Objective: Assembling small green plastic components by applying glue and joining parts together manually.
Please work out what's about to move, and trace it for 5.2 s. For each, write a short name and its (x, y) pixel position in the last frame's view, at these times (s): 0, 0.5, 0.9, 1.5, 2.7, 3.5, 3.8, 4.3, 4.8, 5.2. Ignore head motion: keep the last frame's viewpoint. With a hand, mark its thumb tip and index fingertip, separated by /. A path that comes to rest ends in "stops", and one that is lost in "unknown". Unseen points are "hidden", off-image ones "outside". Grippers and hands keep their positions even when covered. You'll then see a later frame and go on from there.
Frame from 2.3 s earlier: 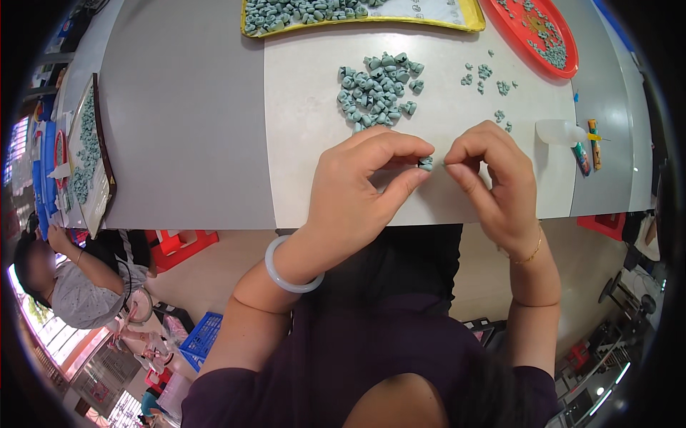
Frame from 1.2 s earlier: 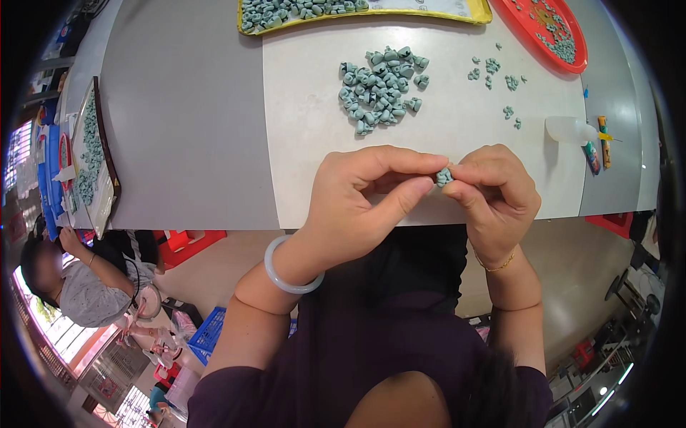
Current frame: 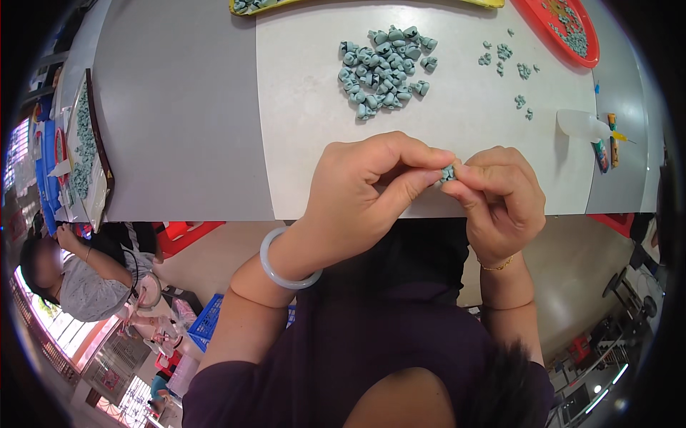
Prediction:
green plastic component: (447, 173) (442, 172) (452, 172) (450, 172) (442, 168) (446, 160) (448, 158) (441, 156) (438, 160) (437, 160)
glue bottle with yellow needle tip: (581, 125) (581, 125) (581, 125) (581, 125) (581, 125) (581, 125) (583, 125) (522, 180) (517, 183) (517, 184)
left hand: (432, 172)/(442, 161) (427, 167)/(438, 160) (432, 170)/(440, 160) (433, 170)/(439, 167) (425, 168)/(425, 158) (437, 176)/(450, 153) (432, 168)/(449, 148) (432, 168)/(446, 147) (431, 173)/(443, 150) (430, 173)/(441, 151)
right hand: (437, 183)/(459, 170) (435, 180)/(455, 170) (443, 182)/(457, 164) (445, 181)/(457, 169) (442, 174)/(457, 172) (581, 166)/(604, 161) (572, 126)/(584, 106) (522, 173)/(527, 151) (520, 173)/(527, 155) (523, 173)/(527, 158)

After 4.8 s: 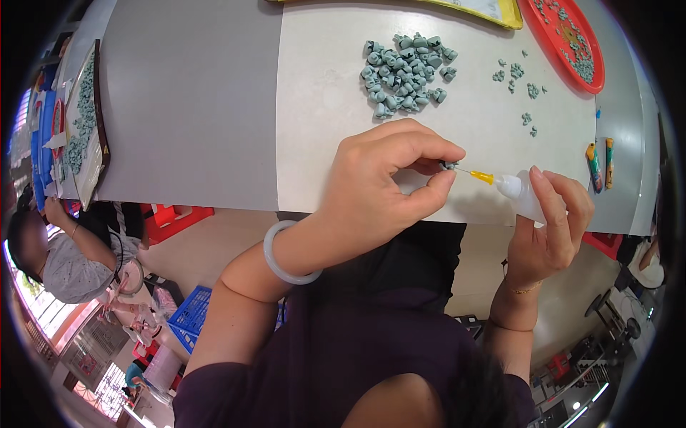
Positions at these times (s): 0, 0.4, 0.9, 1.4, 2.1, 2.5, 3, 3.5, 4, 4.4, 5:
green plastic component: (449, 166) (448, 166) (454, 169) (446, 173) (442, 171) (443, 171) (453, 175) outside (437, 16) (472, 86) (472, 86)
glue bottle with yellow needle tip: (523, 194) (523, 195) (593, 169) (588, 169) (588, 169) (588, 169) (588, 169) (590, 167) (585, 175) (582, 172) (580, 170)
green and orange tube: (594, 168) (594, 168) (604, 170) (610, 172) (617, 191) (616, 189) (603, 156) (600, 162) stops
left hand: (441, 178)/(455, 156) (440, 177)/(454, 157) (439, 175)/(451, 161) (426, 170)/(435, 155) (417, 169)/(431, 157) (423, 170)/(432, 156) (433, 176)/(448, 162) outside (448, 65)/(455, 66) (408, 26)/(429, 17) outside
right hand: (522, 187)/(532, 170) (525, 187)/(532, 172) (566, 166)/(582, 149) (606, 181)/(608, 169) (627, 191)/(611, 205) (628, 189)/(613, 207) (606, 166)/(611, 161) (565, 154)/(572, 142) (574, 158)/(570, 150) (570, 155)/(565, 148) (565, 157)/(562, 151)

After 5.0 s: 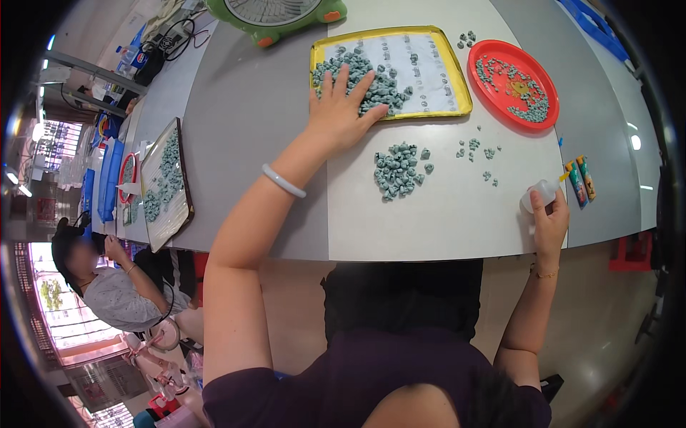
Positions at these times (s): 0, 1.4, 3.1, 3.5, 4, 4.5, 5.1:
glue bottle with yellow needle tip: (540, 195) (513, 214) (475, 224) (543, 186) stops
tiny green plastic part: hidden (494, 182) (494, 182) (494, 182) (494, 183) (486, 203) (486, 193)
heap of green plastic components: (359, 81) (340, 119) stops
left hand: (386, 111)/(369, 75) (417, 232)/(425, 218) (423, 230)/(415, 217) (419, 232)/(413, 216) stops
right hand: (535, 191)/(536, 187) (504, 215)/(508, 198) (487, 221)/(478, 207) (531, 185)/(542, 172) (506, 188)/(505, 182) (497, 206)/(497, 201) (499, 195)/(495, 191)

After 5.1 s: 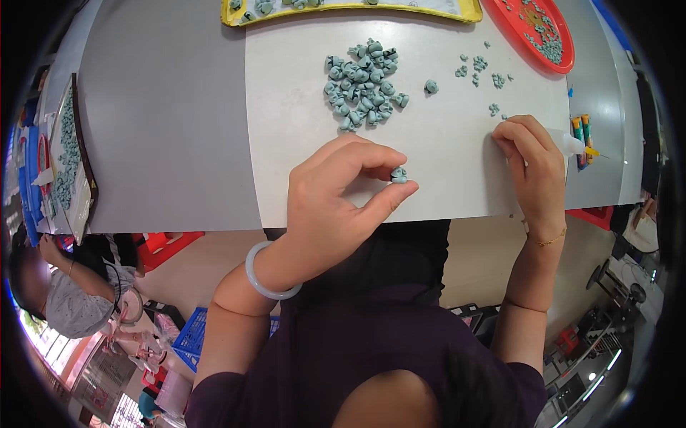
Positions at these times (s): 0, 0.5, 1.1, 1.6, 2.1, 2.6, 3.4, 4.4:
green plastic component: (399, 174) (400, 175) (402, 184) (412, 190) (408, 186) (409, 186) hidden hidden
left hand: (401, 187)/(397, 162) (404, 188)/(398, 164) (401, 190)/(403, 170) (405, 196)/(408, 176) (391, 187)/(408, 171) (397, 194)/(408, 176) (367, 34)/(366, 28) (320, 135)/(335, 107)
right hand: (508, 139)/(507, 134) (461, 152)/(459, 147) (417, 183)/(422, 178) (421, 196)/(422, 177) (415, 186)/(418, 175) (424, 186)/(428, 182) outside (522, 212)/(563, 210)

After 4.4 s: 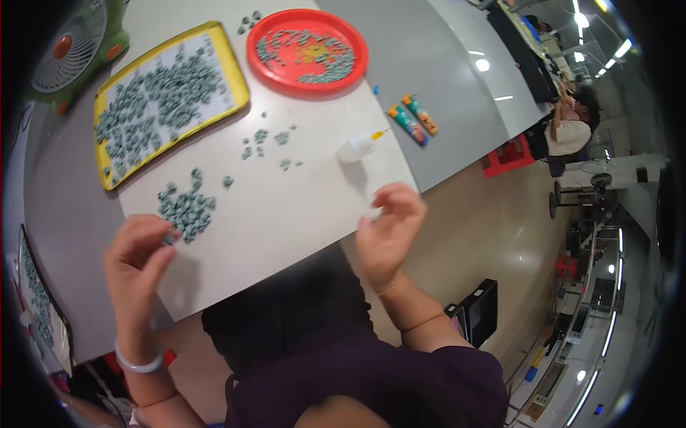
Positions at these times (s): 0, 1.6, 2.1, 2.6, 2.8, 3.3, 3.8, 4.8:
green plastic component: (169, 238) (235, 242) (235, 243) (236, 243) (236, 243) (232, 246) stops
glue bottle with yellow needle tip: (356, 149) (289, 224) (289, 224) (295, 221) (297, 220) (367, 140) stops
tiny green plastic part: hidden (293, 162) (293, 162) (293, 162) (293, 162) (293, 162) (295, 165) (282, 190)
left hand: (172, 245)/(170, 226) (243, 250)/(230, 238) unknown
right hand: (360, 222)/(391, 197) (305, 213)/(283, 207) (305, 213)/(283, 210) unknown

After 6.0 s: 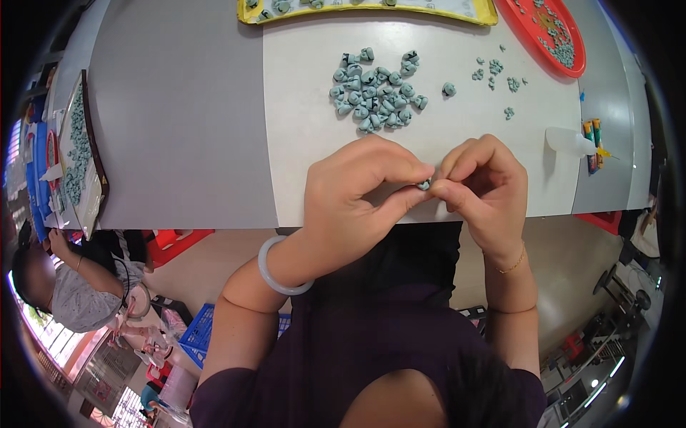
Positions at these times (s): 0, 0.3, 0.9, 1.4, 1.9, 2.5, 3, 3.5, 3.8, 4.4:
green plastic component: (424, 184) (424, 178) (424, 183) (408, 149) (412, 159) (415, 161) (414, 162) (418, 164) (418, 167) hidden
tiny green plastic part: hidden hidden hidden (401, 197) (462, 143) (452, 119) (450, 137) (449, 136) (440, 167) hidden
left hand: (420, 189)/(425, 171) (419, 184)/(424, 165) (417, 185)/(429, 167) (414, 161)/(412, 133) (418, 171)/(418, 145) (420, 171)/(421, 144) (414, 175)/(418, 145) (421, 175)/(425, 148) (416, 179)/(422, 151) (413, 186)/(424, 167)
right hand: (435, 186)/(443, 172) (432, 179)/(438, 168) (443, 184)/(440, 177) (427, 197)/(427, 190) (471, 150)/(476, 149) (466, 124)/(468, 116) (470, 155)/(472, 148) (467, 141)/(465, 133) (454, 167)/(452, 164) (428, 180)/(440, 166)

